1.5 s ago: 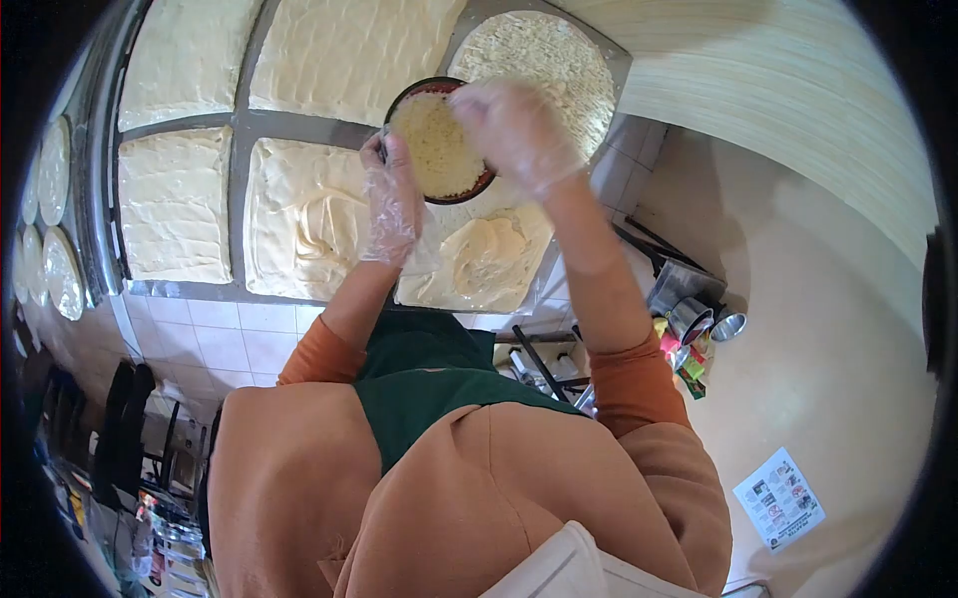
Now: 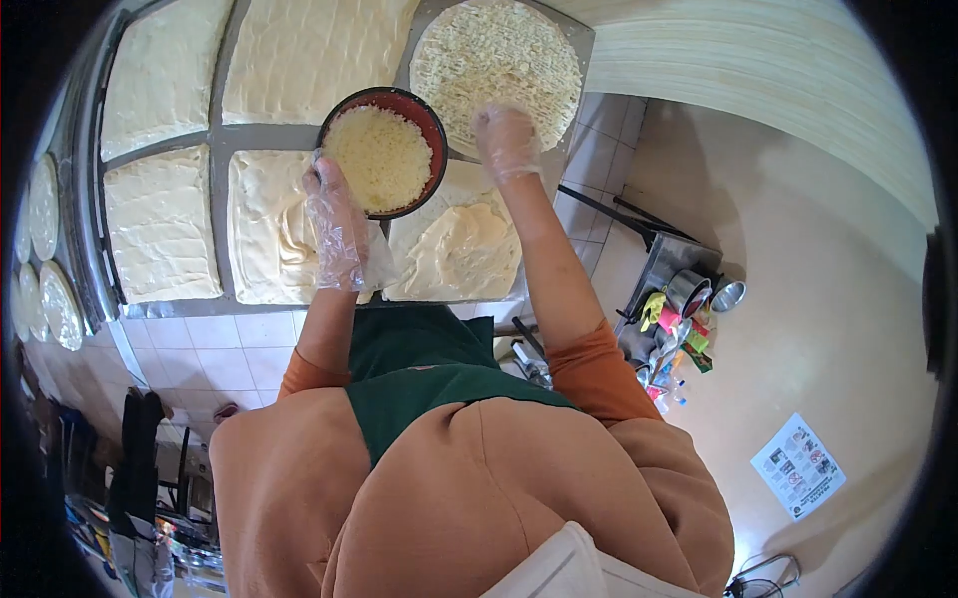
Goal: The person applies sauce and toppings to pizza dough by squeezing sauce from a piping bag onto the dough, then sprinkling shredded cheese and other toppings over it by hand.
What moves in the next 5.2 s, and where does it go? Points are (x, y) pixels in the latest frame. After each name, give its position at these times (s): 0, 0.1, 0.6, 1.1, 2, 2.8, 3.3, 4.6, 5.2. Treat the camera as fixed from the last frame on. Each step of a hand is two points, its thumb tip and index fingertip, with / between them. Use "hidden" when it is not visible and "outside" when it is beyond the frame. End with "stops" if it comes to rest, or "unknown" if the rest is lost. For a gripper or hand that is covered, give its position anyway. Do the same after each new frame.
black and red bowl of shredded cheese: (382, 152) (381, 153) (421, 155) (398, 175) (393, 172) (423, 160) (466, 164) (415, 140) (402, 187)
left hand: (322, 158)/(327, 159) (323, 158)/(328, 158) (373, 157)/(368, 161) (349, 171)/(343, 179) (337, 177)/(340, 176) (373, 151)/(367, 157) (435, 154)/(412, 157) (355, 136)/(359, 140) (339, 208)/(338, 198)
right hand: (482, 119)/(484, 117) (499, 129)/(497, 126) (406, 192)/(407, 180) (483, 141)/(480, 130) (533, 78)/(534, 74) (508, 123)/(508, 120) (464, 168)/(465, 157) (534, 36)/(537, 40) (392, 242)/(393, 222)

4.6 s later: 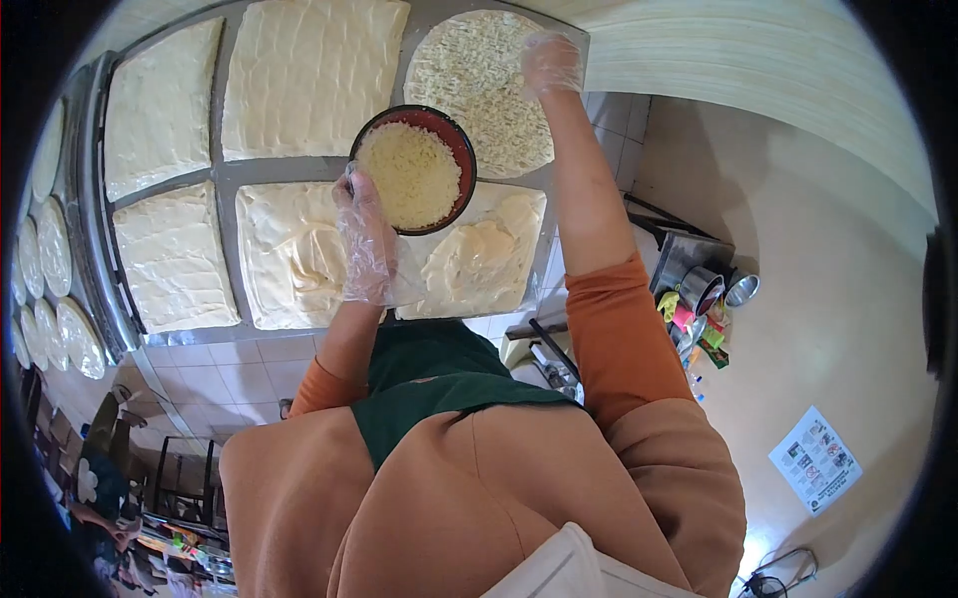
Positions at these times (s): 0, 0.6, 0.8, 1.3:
black and red bowl of shredded cheese: (413, 169) (404, 218) (424, 285) (422, 376)
left hand: (353, 172)/(358, 172) (343, 248)/(343, 231) (371, 312)/(378, 281) (377, 421)/(383, 370)
right hand: (527, 46)/(530, 49) (397, 277)/(397, 258) (423, 351)/(414, 331) (549, 86)/(551, 83)

